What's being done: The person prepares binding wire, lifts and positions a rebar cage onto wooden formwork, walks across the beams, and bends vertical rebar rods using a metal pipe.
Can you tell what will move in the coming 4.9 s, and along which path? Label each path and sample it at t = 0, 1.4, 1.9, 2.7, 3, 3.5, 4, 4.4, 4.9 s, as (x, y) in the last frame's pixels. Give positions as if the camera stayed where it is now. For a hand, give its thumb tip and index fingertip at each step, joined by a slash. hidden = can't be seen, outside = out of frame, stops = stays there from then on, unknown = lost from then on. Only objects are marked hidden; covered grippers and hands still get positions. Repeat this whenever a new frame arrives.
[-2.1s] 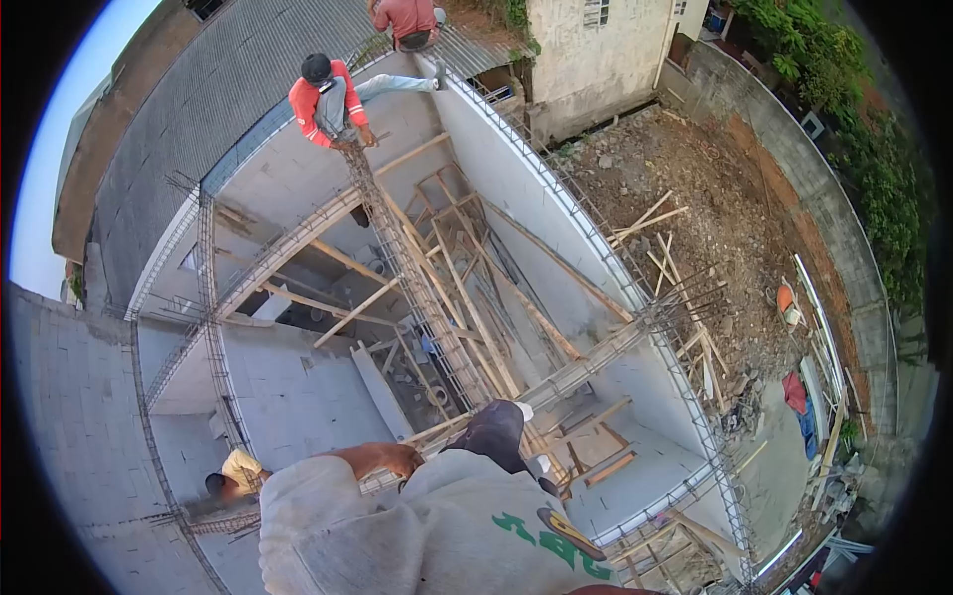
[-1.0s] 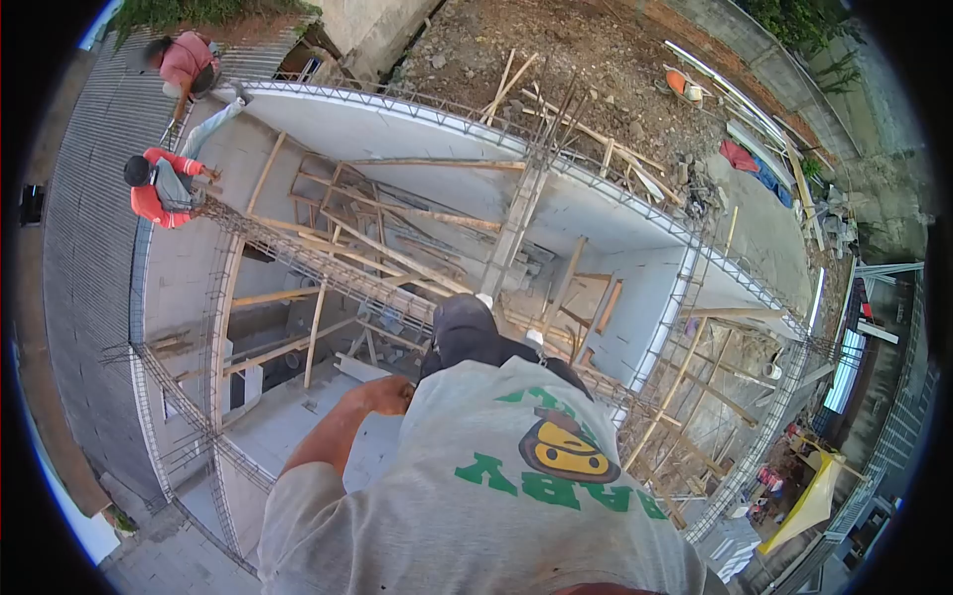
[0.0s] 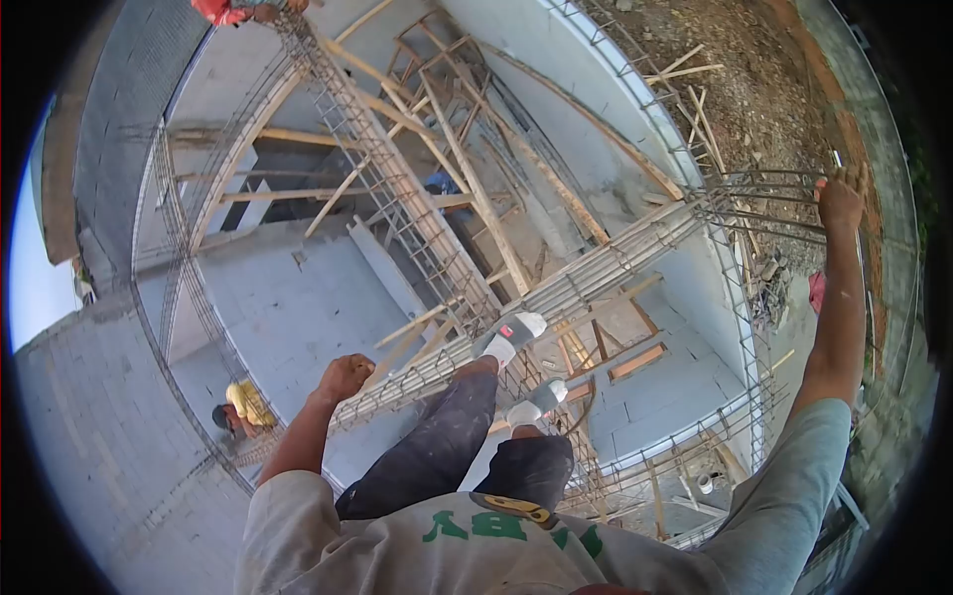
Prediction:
rusty brown bending pipe: hidden hidden hidden hidden hidden hidden outside outside (233, 9)
left hand: (366, 366)/(370, 367) (359, 256)/(361, 258) (290, 225)/(298, 231) (255, 203)/(265, 209) (260, 209)/(269, 215) (254, 195)/(263, 201) (256, 193)/(266, 200) (262, 211)/(271, 214) (268, 244)/(276, 248)
right hand: (837, 184)/(840, 166) (818, 194)/(819, 199) (490, 64)/(502, 64) (273, 15)/(286, 18) (260, 11)/(270, 14) outside/(263, 2) outside outside (235, 26)/(250, 17)

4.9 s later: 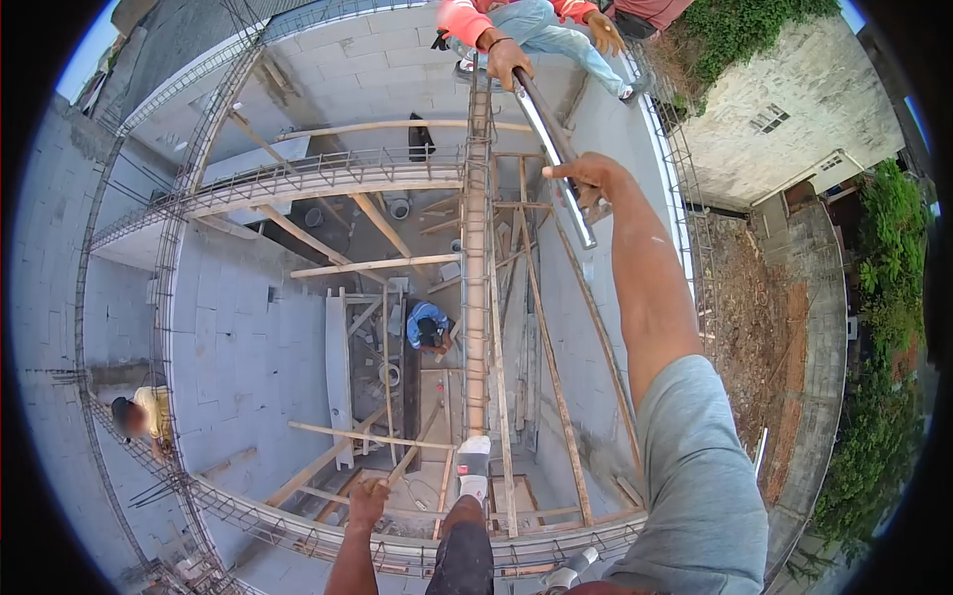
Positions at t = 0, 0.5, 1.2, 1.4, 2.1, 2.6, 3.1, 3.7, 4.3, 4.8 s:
shiny steel bending pipe: (552, 155) (614, 214) outside outside outside outside outside outside (763, 572) (783, 556)
rusty brown bending pipe: (557, 137) (568, 190) outside outside outside outside outside outside (758, 570) (766, 544)
left hand: (384, 483)/(386, 484) (421, 427)/(425, 430) (619, 530)/(603, 527) (698, 559)/(689, 544) (744, 574)/(744, 565) (748, 562)/(740, 559) (743, 566)/(736, 564) (745, 568)/(741, 566) (724, 560)/(714, 555) (756, 552)/(744, 545)
right hand: (548, 180)/(564, 185) (551, 248)/(558, 257) outside outside outside outside outside outside (730, 580)/(726, 577) (733, 566)/(730, 559)

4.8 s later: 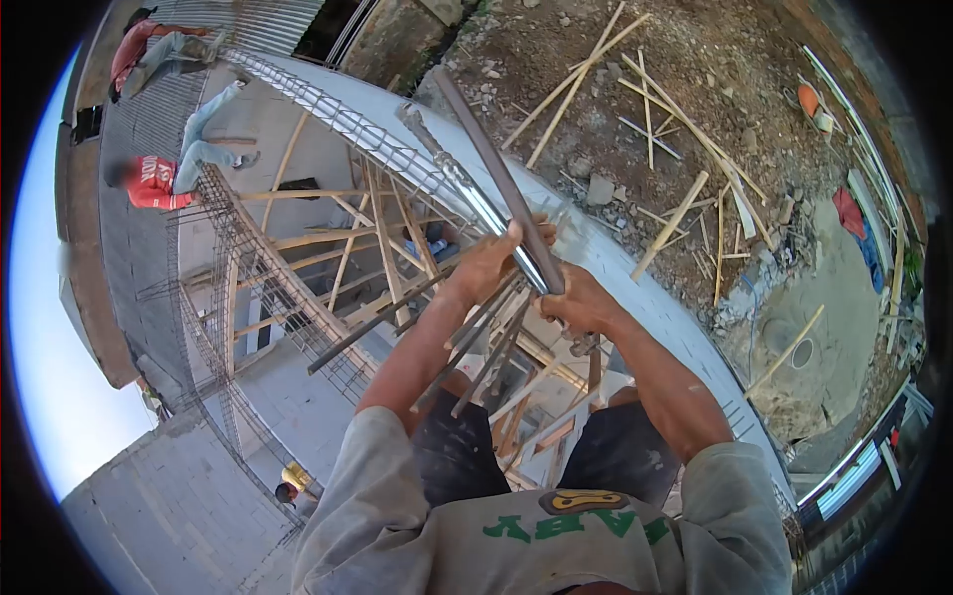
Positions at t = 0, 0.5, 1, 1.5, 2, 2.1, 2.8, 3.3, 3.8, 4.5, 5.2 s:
shiny steel bending pipe: (476, 201) (412, 212) (489, 196) (539, 149) (621, 160) (676, 159) (648, 170) (629, 178) (629, 167) (609, 155) (617, 168)
rusty brown bending pipe: (509, 193) (676, 187) (576, 178) (479, 136) (344, 205) (340, 316) (224, 430) (378, 306) (408, 288) (377, 300) (499, 376)
left hand: (520, 233)/(542, 229) (487, 247)/(496, 245) (524, 204)/(540, 208) (485, 192)/(464, 172) (462, 197)/(465, 187) (421, 250)/(419, 209) (198, 437)/(205, 428) (326, 300)/(359, 290) (357, 271)/(394, 284) (366, 279)/(385, 284) (511, 361)/(511, 359)
right hand: (541, 300)/(543, 281) (659, 285)/(676, 241) (584, 252)/(593, 233) (532, 235)/(542, 231) (600, 246)/(600, 210) (631, 226)/(632, 199) (666, 122)/(660, 134) (653, 134)/(646, 146) (650, 123)/(645, 135) (618, 118)/(616, 127) (636, 130)/(632, 138)

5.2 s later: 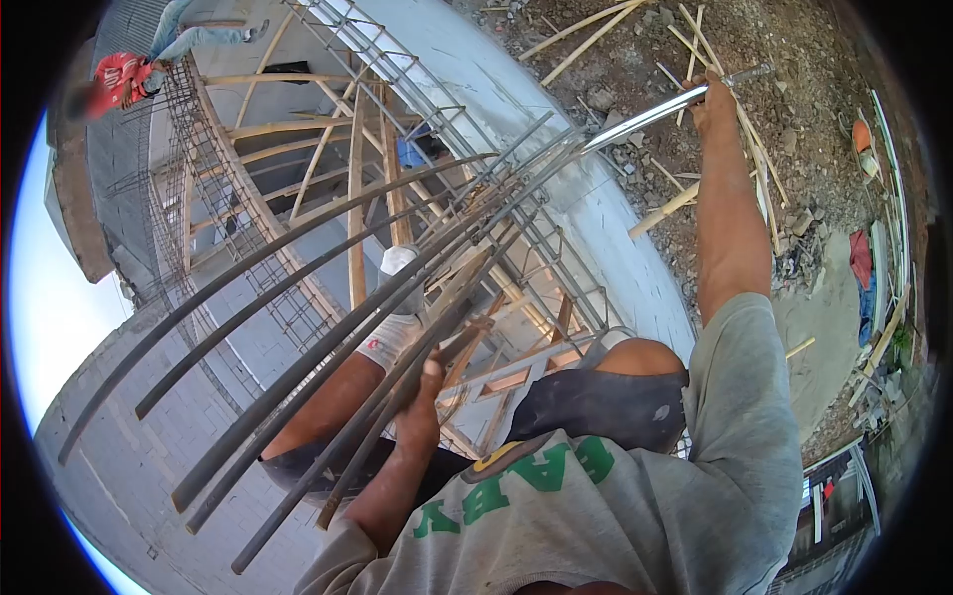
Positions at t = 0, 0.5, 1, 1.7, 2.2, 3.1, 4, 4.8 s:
rusty brown bending pipe: (410, 384) (475, 345) (499, 307) (492, 287) (454, 259) (460, 253) (470, 267) (485, 289)
left hand: (430, 367)/(435, 358) (514, 318)/(506, 302) (535, 273)/(530, 265) (529, 249)/(515, 235) (490, 223)/(483, 218) (477, 228)/(471, 215) (481, 237)/(485, 228) (507, 264)/(504, 252)
right hand: (708, 69)/(699, 77) (716, 74)/(704, 81) (715, 77)/(707, 77) (719, 83)/(710, 84) (717, 84)/(709, 86) (724, 100)/(711, 100) stops

